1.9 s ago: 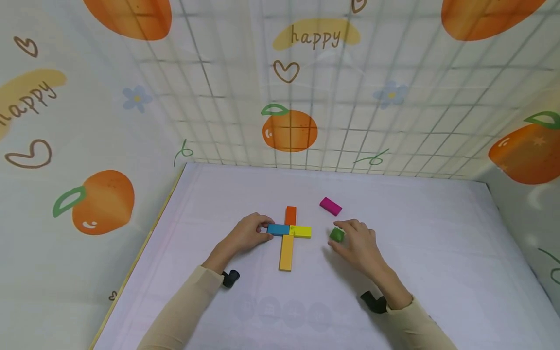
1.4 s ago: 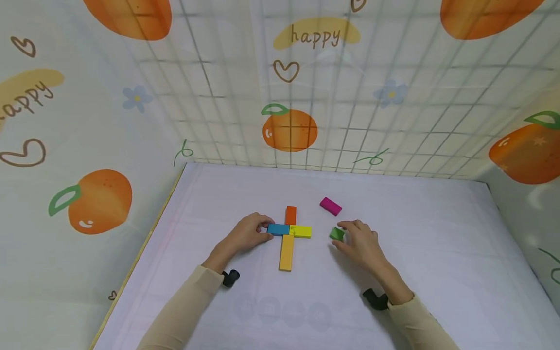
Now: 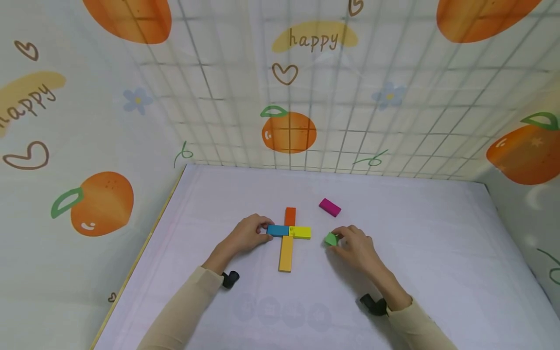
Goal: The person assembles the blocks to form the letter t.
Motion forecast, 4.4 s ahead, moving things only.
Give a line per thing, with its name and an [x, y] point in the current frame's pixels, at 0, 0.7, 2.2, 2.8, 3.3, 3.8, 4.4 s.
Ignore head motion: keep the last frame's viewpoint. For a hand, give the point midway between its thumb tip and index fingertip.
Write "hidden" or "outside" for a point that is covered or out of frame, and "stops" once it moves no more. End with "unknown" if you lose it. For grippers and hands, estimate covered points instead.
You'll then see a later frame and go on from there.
green square block: [331, 239] [315, 258] [291, 281] stops
right hand: [330, 241] [313, 260] [289, 285] [287, 284] [287, 284] [300, 268] [324, 236]

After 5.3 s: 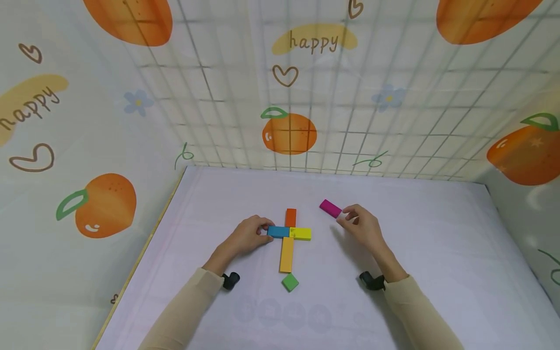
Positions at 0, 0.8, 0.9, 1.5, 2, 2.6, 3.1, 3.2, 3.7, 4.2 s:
magenta rectangular block: [331, 208] [331, 208] [331, 208] [330, 208] [332, 209] [334, 215] [334, 219] [334, 221] [335, 229] [335, 242]
right hand: [339, 216] [337, 211] [337, 212] [335, 213] [336, 214] [339, 218] [339, 223] [339, 225] [340, 233] [340, 246]

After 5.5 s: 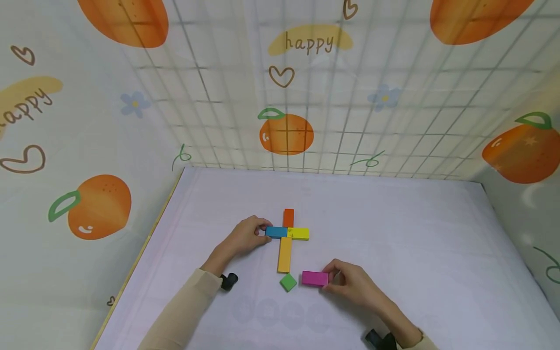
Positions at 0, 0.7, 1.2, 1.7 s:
magenta rectangular block: [315, 279] [310, 290] stops
right hand: [321, 281] [316, 292] stops

